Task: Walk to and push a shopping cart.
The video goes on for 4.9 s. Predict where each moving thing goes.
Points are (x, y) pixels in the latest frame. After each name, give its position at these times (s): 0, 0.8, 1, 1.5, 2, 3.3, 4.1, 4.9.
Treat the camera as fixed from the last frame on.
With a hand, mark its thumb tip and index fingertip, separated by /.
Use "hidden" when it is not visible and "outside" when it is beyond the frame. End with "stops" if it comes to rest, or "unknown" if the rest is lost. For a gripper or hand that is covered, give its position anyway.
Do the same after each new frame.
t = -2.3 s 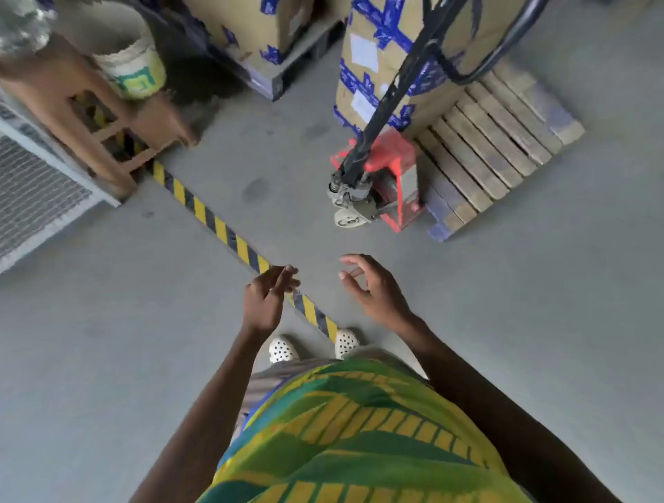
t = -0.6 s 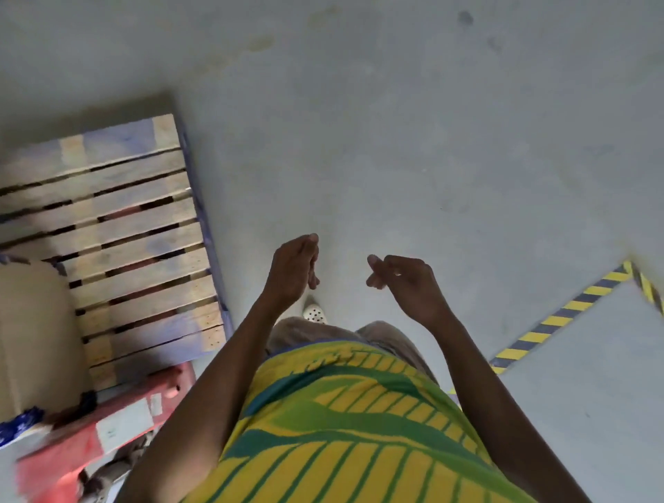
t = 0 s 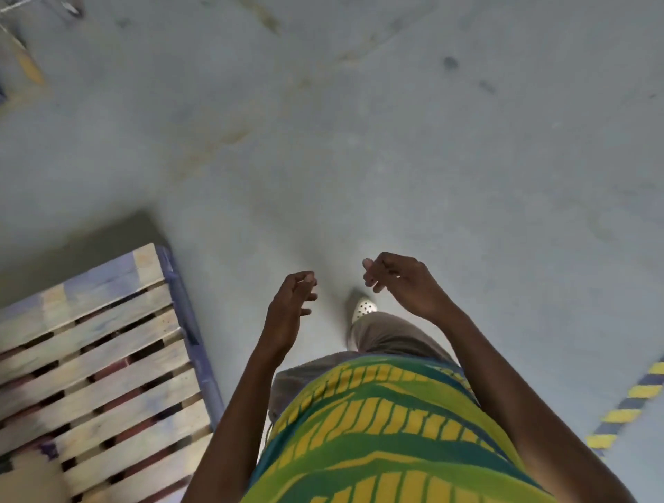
left hand: (310, 278)/(317, 276) outside outside outside outside outside outside outside
right hand: (366, 262)/(370, 283) outside outside outside outside outside outside outside

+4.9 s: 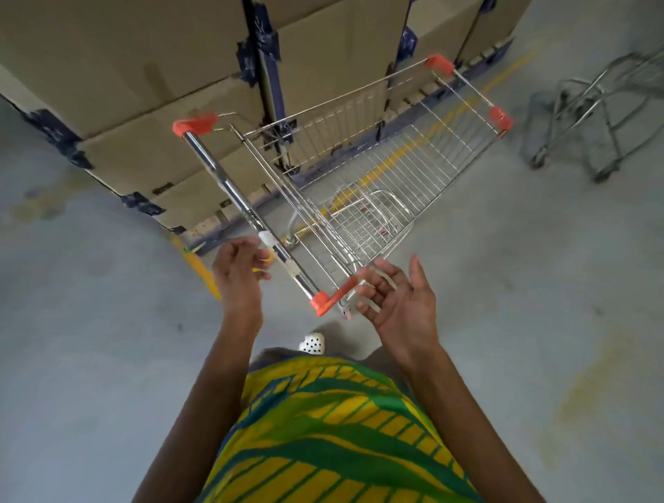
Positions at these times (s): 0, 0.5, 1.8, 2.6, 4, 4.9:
wire shopping cart with red corners: (353, 181) (357, 171) (392, 184) (447, 163) (654, 187) outside
left hand: (251, 244)/(258, 242) (269, 200)/(251, 211) (286, 212)/(266, 227) (368, 155)/(341, 172) (652, 65)/(614, 77) outside
right hand: (408, 256)/(372, 264) (282, 290)/(308, 252) (370, 287)/(381, 281) (444, 230)/(454, 232) (661, 151)/outside outside

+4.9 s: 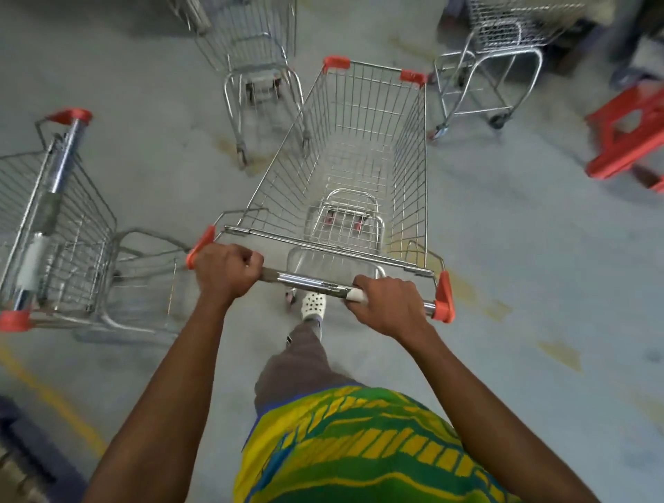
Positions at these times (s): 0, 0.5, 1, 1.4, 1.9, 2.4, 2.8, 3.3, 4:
wire shopping cart with red corners: (348, 187) (392, 96) (468, 52) (544, 35) (631, 23) outside outside outside outside
left hand: (252, 248)/(247, 260) (309, 128)/(298, 143) (378, 62)/(363, 76) (453, 26)/(434, 42) (547, 11)/(526, 21) outside/(632, 35) outside outside outside
right hand: (345, 297)/(357, 288) (358, 169)/(381, 189) (403, 106)/(422, 133) (465, 65)/(474, 98) (545, 41)/(549, 75) (655, 44)/(650, 78) outside outside outside

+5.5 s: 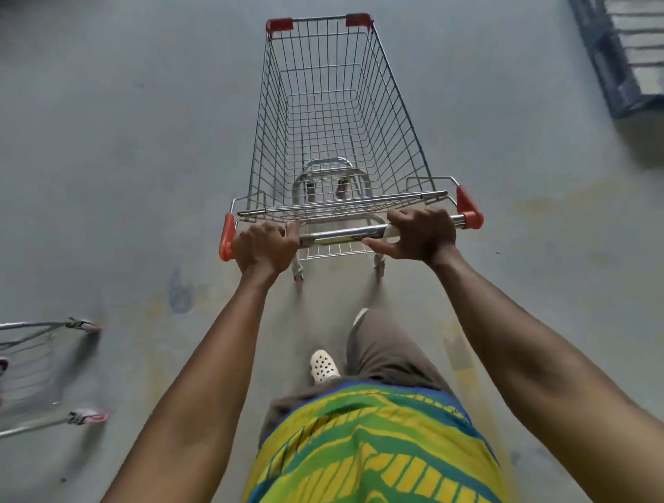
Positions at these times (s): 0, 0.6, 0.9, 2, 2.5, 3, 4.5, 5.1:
wire shopping cart with red corners: (332, 145) outside outside outside outside outside outside outside
left hand: (289, 221)/(281, 247) (292, 28)/(287, 62) outside outside outside outside outside outside
right hand: (368, 234)/(404, 230) (355, 47)/(384, 48) outside outside outside outside outside outside

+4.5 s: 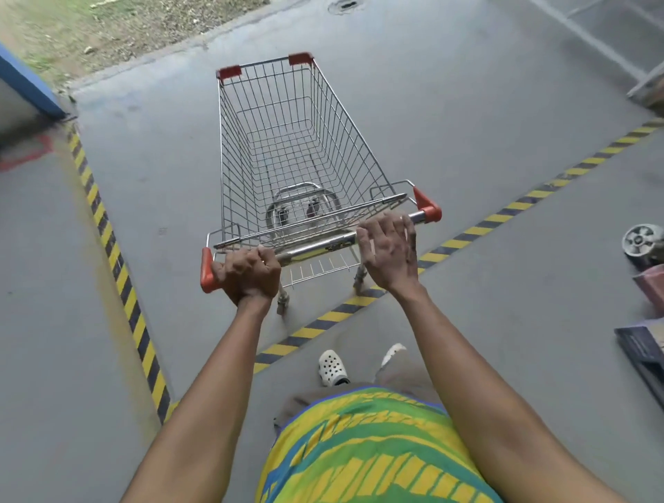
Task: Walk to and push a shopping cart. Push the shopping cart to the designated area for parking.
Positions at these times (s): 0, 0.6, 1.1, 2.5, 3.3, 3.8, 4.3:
wire shopping cart with red corners: (296, 176) (361, 114) (413, 66) outside (501, 31) (501, 31) hidden
left hand: (260, 249)/(261, 270) (378, 192)/(353, 192) (423, 159)/(399, 143) (474, 69)/(450, 48) (520, 221)/(478, 232) (634, 409)/(601, 429) outside
right hand: (365, 230)/(363, 230) (436, 146)/(431, 150) (477, 100)/(470, 104) (519, 61)/(538, 8) (500, 170)/(476, 156) (586, 384)/(543, 379) outside

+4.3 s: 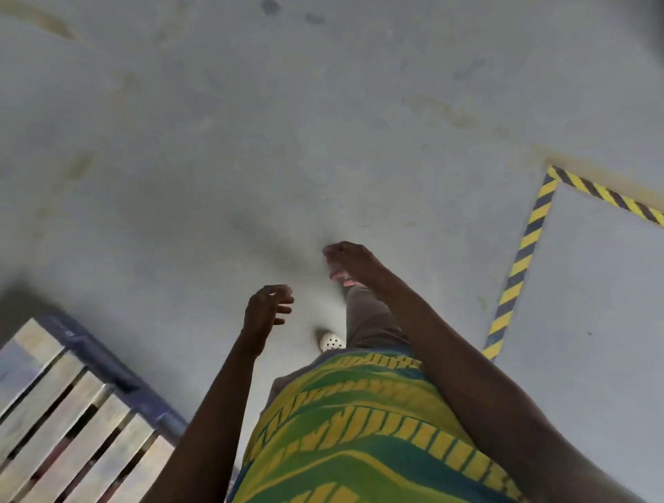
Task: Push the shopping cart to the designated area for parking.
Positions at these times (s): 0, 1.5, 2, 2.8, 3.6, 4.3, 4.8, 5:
left hand: (290, 290)/(290, 290) outside outside outside outside outside outside outside
right hand: (325, 257)/(323, 258) outside outside outside outside outside outside outside

